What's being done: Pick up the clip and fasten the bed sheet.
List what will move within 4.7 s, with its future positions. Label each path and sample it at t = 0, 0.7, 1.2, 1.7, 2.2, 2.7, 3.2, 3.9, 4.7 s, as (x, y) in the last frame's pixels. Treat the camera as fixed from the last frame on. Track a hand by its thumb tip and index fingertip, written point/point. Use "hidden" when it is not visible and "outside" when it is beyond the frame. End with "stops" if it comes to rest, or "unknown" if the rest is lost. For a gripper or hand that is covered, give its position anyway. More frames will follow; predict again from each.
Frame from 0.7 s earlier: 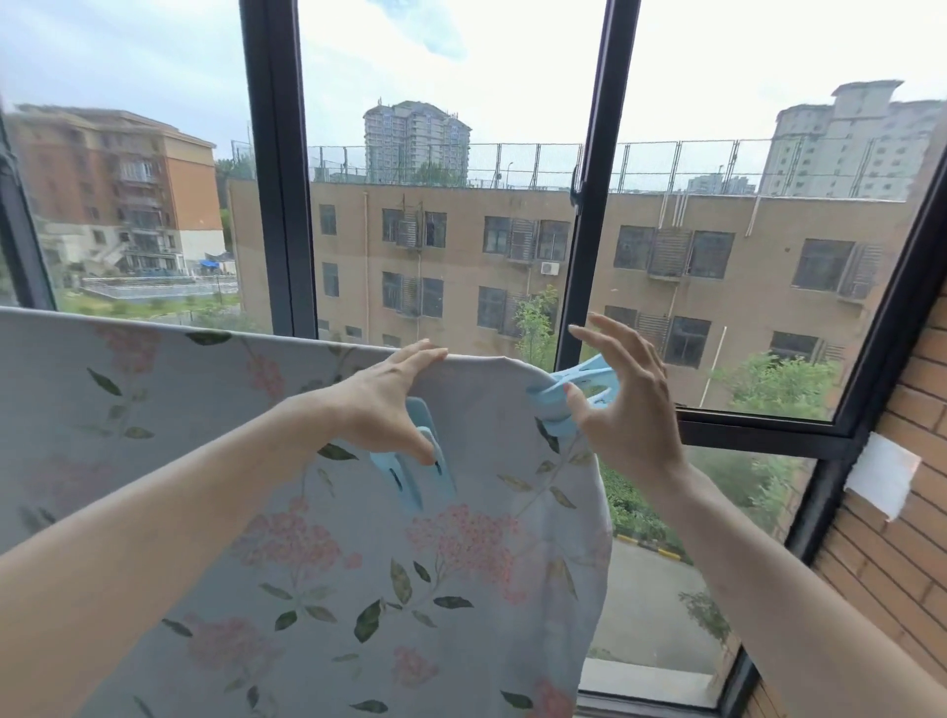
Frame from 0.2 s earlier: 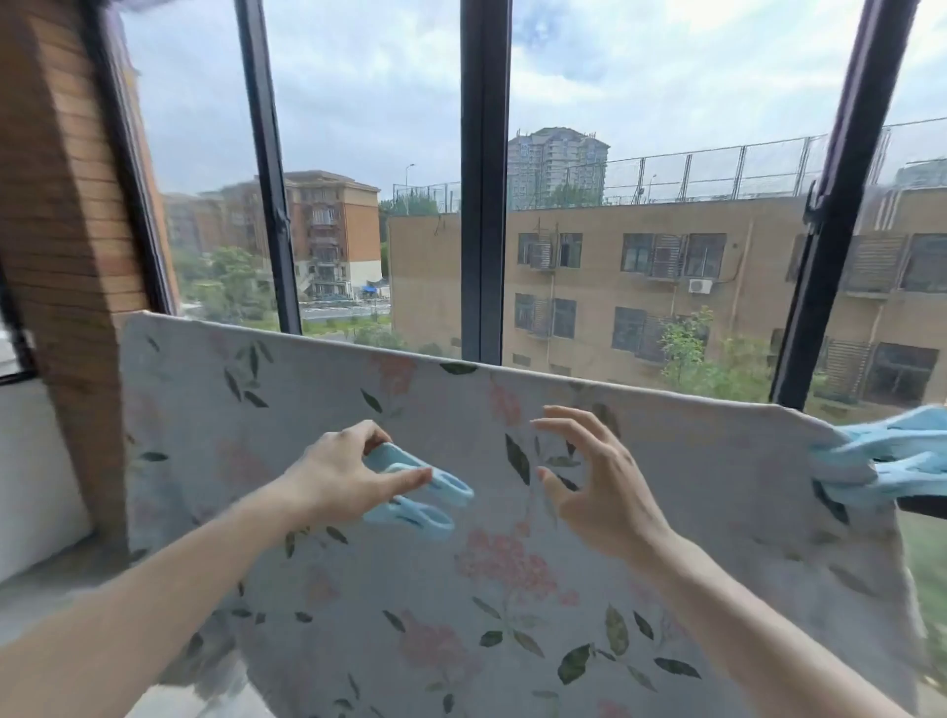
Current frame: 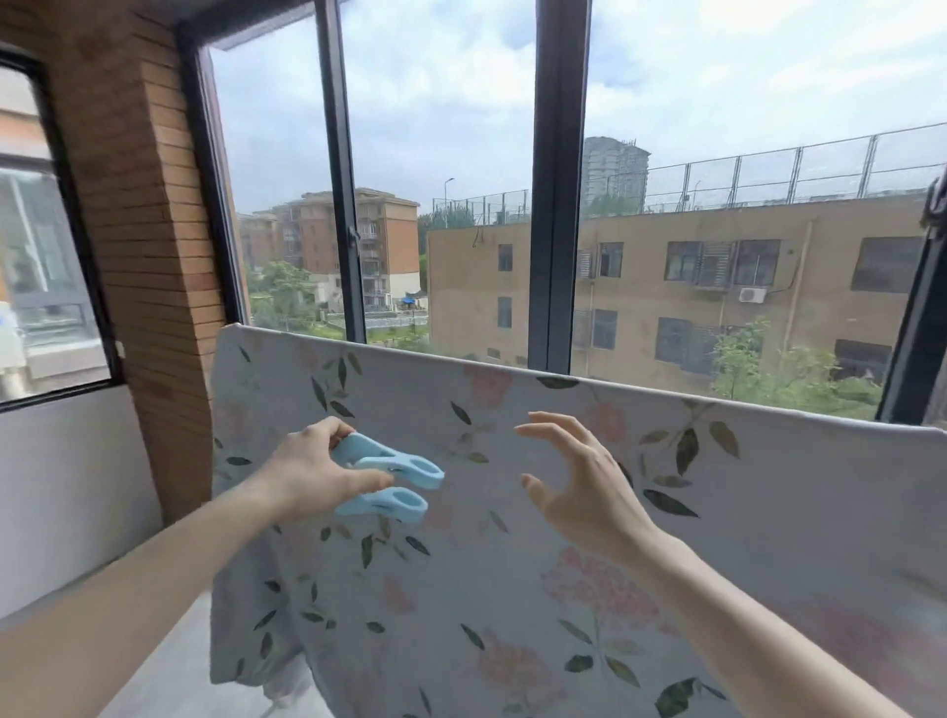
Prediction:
large light blue plastic clip: (382, 477) (142, 419) (139, 342) (159, 316) (170, 306) (179, 309) (184, 319) (196, 327) (203, 330)
left hand: (396, 474)/(365, 447) (145, 415)/(130, 392) (146, 333)/(136, 317) (167, 312)/(155, 295) (172, 308)/(172, 286) (177, 309)/(179, 292) (183, 314)/(176, 307) (188, 321)/(191, 315) (202, 338)/(213, 309)
right hand: (524, 476)/(516, 431) (294, 419)/(294, 380) (271, 362)/(266, 333) (268, 347)/(269, 323) (254, 333)/(263, 317) (252, 330)/(272, 343) (250, 330)/(268, 344) stops

